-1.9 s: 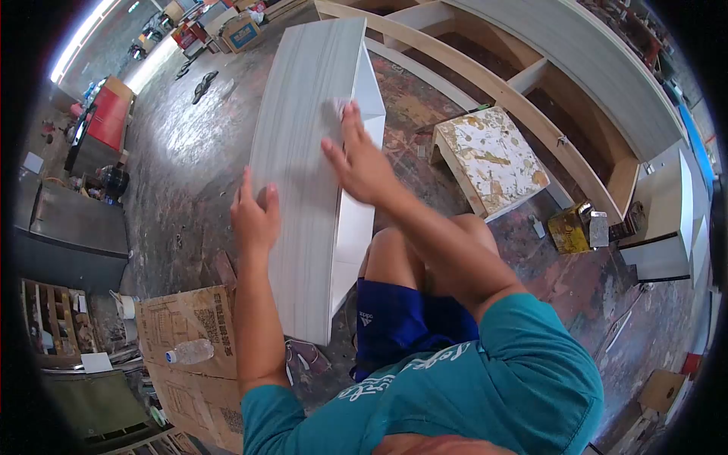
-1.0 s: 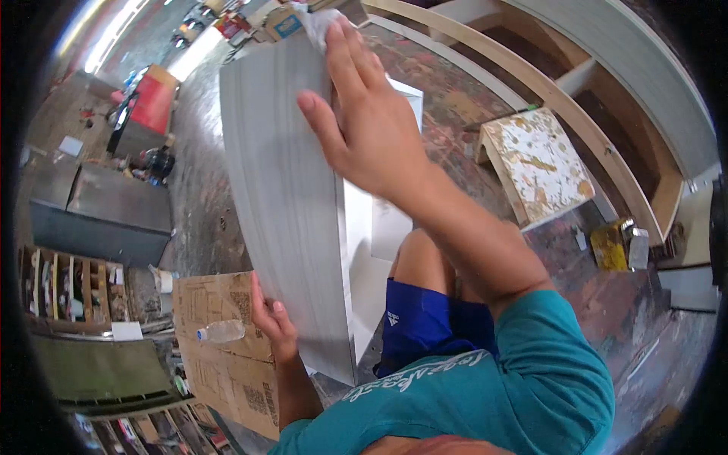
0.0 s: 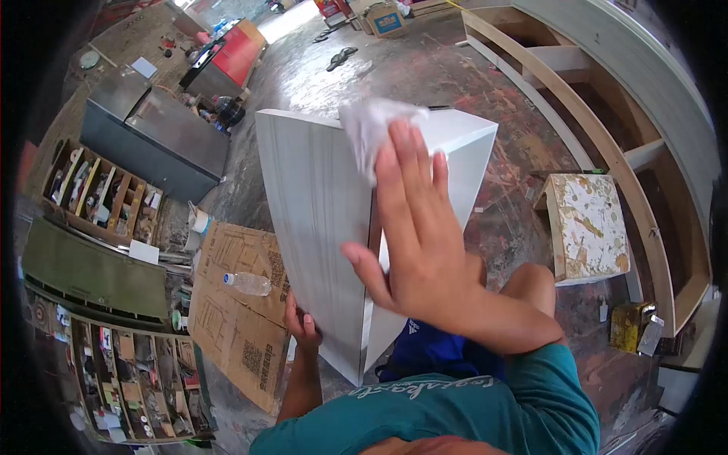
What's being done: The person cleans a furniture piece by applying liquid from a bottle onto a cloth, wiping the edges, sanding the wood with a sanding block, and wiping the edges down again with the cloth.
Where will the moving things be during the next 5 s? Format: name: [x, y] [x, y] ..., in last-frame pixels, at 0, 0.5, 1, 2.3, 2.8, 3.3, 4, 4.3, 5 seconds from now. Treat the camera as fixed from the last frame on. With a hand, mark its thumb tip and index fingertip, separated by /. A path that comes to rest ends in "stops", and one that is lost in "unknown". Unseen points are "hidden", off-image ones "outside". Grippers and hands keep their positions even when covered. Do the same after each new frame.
grey wood-grain drawer with white interior: [347, 227] [348, 221] [354, 225] [369, 215] [413, 189] [441, 195] [458, 182] [414, 181] [395, 214]
white wiping cloth: [373, 127] [354, 284] [361, 290] [406, 212] [459, 57] [527, 58] [585, 137] [535, 154] [483, 273]
left hand: [307, 317]/[295, 287] [298, 326]/[291, 292] [297, 326]/[285, 294] [308, 315]/[293, 288] [318, 279]/[303, 255] [324, 300]/[309, 294] [327, 222]/[324, 224] [292, 183]/[281, 188] [296, 174]/[279, 171]
right hand: [349, 249]/[379, 146] [335, 346]/[338, 289] [332, 351]/[320, 301] [353, 295]/[373, 218] [445, 73]/[447, 50] [514, 61]/[519, 51] [577, 137]/[582, 127] [538, 153]/[534, 153] [478, 265]/[485, 263]

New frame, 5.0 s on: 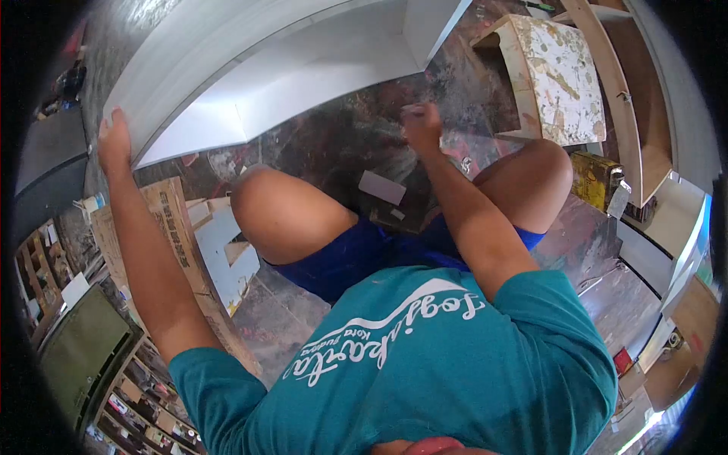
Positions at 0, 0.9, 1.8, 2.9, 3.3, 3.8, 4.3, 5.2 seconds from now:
grey wood-grain drawer with white interior: [273, 74] [274, 36] stops
white wiping cloth: [409, 116] [388, 117] [617, 166] [569, 137] [614, 212] [569, 106] stops
wooden sanding block with red sandpaper: [146, 179] [146, 179] [146, 179] [146, 179] [168, 187] [200, 199] [235, 212] [623, 106]
left hand: [118, 109]/[103, 119] [112, 112]/[107, 115] [262, 210]/[252, 193] [211, 154]/[199, 159] [206, 148]/[196, 156] [206, 142]/[199, 152] [253, 207]/[261, 198] outside
right hand: [405, 112]/[414, 107] [374, 148]/[377, 132] [630, 161]/[639, 159] [618, 136]/[611, 128] [647, 216]/[646, 210] [638, 136]/[639, 136] [619, 89]/[621, 60] [614, 86]/[583, 49]

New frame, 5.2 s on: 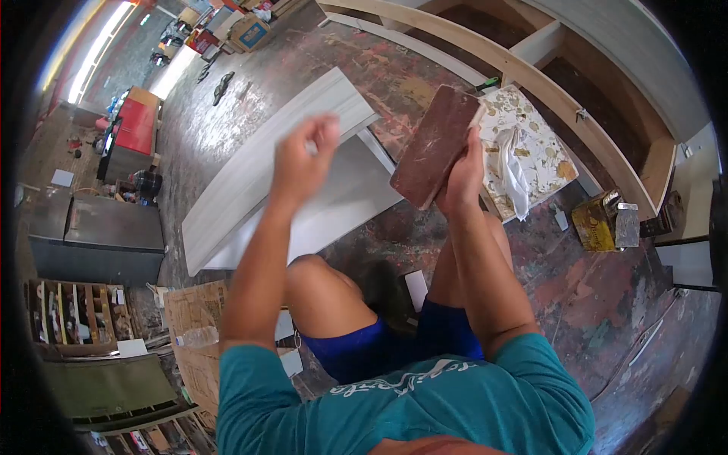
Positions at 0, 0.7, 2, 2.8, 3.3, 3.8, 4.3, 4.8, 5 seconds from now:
grey wood-grain drawer with white interior: [290, 182] [321, 176] [328, 177] [329, 173] [319, 186] [305, 183] [301, 177] stops
wooden sanding block with red sandpaper: [436, 146] [412, 146] [394, 173] [402, 158] [390, 193] [376, 191] [364, 187] [366, 166] [361, 210]
left hand: [335, 127]/[334, 121] [342, 76]/[339, 65] [339, 76]/[333, 71] [341, 76]/[335, 70] stops
right hand: [469, 127]/[441, 118] [434, 126]/[428, 119] [393, 130]/[381, 140] [393, 122]/[389, 127] [392, 140]/[396, 123] [397, 135]/[406, 130] [381, 127]/[401, 114] [382, 114]/[410, 101] [377, 146]/[401, 132]

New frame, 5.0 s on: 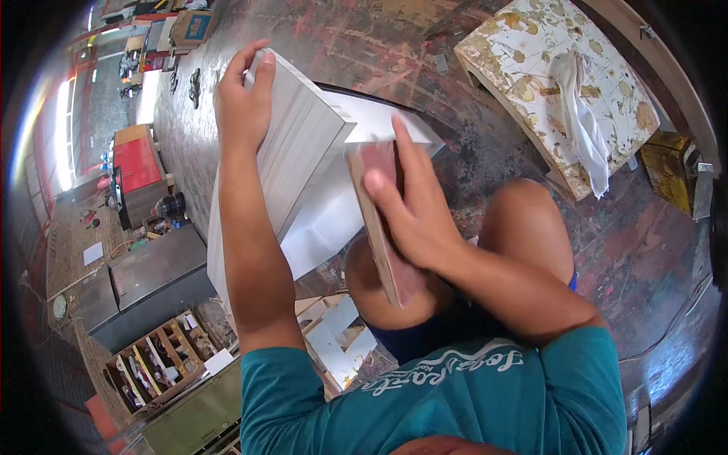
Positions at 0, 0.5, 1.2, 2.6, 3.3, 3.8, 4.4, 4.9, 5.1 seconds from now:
grey wood-grain drawer with white interior: [301, 176] [309, 168] [308, 192] [303, 183] [303, 177] [298, 183] [281, 229] [258, 247] [275, 220]
white wiping cloth: [581, 119] [581, 119] [562, 99] [355, 127] [355, 124] [372, 125] [349, 94] [380, 121] [424, 171]
wooden sanding block with red sandpaper: [384, 222] [461, 212] [515, 136] stops
left hand: [269, 56]/[264, 43] [269, 56]/[265, 45] [270, 56]/[264, 43] [269, 58]/[266, 43] [269, 59]/[266, 44] [256, 67]/[255, 54] [256, 90]/[254, 71] [260, 94]/[264, 86] [296, 67]/[296, 63]
right hand: [369, 177]/[405, 116] [425, 174]/[439, 120] [554, 51]/[558, 51] [359, 125]/[367, 120] [357, 119]/[367, 125] [355, 128]/[375, 129] [278, 60]/[294, 48] [293, 53]/[309, 49] [348, 83]/[363, 70]

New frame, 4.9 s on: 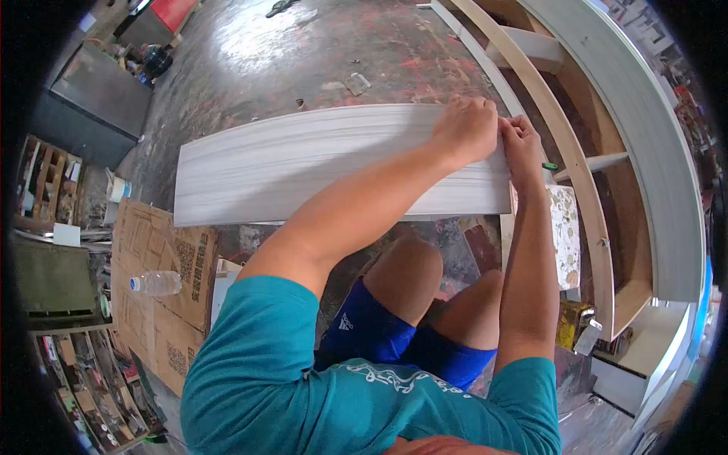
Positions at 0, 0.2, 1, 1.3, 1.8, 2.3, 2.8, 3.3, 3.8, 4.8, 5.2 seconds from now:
grey wood-grain drawer with white interior: [336, 165] [382, 164] [403, 197] [427, 209] [478, 276] [478, 276] [478, 276] hidden hidden hidden hidden
white wiping cloth: [510, 188] [506, 220] hidden hidden hidden outside outside outside outside outside [337, 426]
grey wood-grain drawer with black rails: [639, 358] [639, 358] [639, 358] [639, 358] [639, 358] [639, 358] [639, 358] [632, 361] [637, 354] [579, 423] [555, 444]
left hand: [490, 121]/[485, 116] [509, 134]/[502, 128] [521, 138]/[524, 128] [519, 137]/[529, 129] [520, 144]/[523, 134] [542, 200]/[549, 187] [601, 368]/[607, 365] [645, 374]/[640, 372] [649, 372]/[646, 373] outside outside
right hand: [500, 120]/[498, 124] [514, 163]/[513, 162] [475, 437]/[473, 439] [424, 430]/[427, 433] [401, 434]/[401, 435] outside outside outside outside outside [335, 424]/[342, 424]

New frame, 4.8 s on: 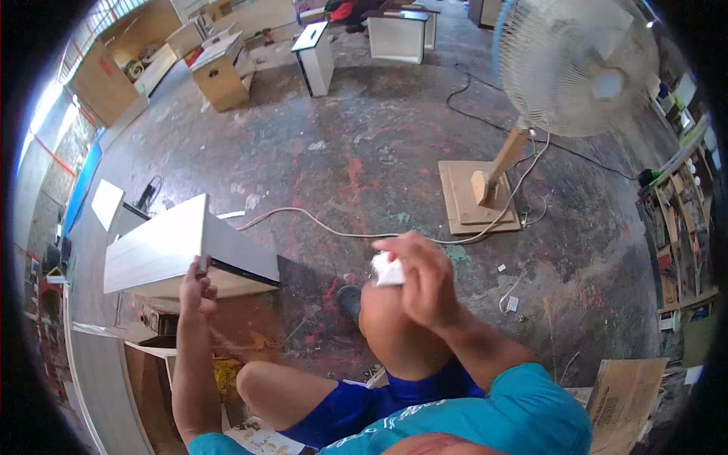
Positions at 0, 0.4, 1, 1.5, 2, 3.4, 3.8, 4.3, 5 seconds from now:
white wiping cloth: [387, 270] [479, 348] hidden hidden hidden [625, 387] [607, 336] [478, 222] [392, 131]
grey wood-grain drawer with black rails: [182, 253] [205, 252] stops
clear plastic bottle with blue and white cap: hidden hidden hidden outside hidden [639, 377] [619, 328] [452, 197] [338, 131]
left hand: [194, 257]/[202, 256] [253, 272]/[259, 274] [253, 288]/[277, 282] [341, 301]/[364, 308] [377, 291]/[388, 287] [295, 307]/[283, 292] [293, 284]/[273, 292] [400, 289]/[384, 272] [348, 152]/[324, 115]
right hand: [401, 259]/[384, 250] [481, 354]/[473, 348] [472, 401]/[472, 386] [486, 389]/[485, 379] [483, 393]/[484, 383] [660, 363]/[664, 360] [628, 279]/[635, 274] [450, 162]/[463, 153] [391, 132]/[392, 108]

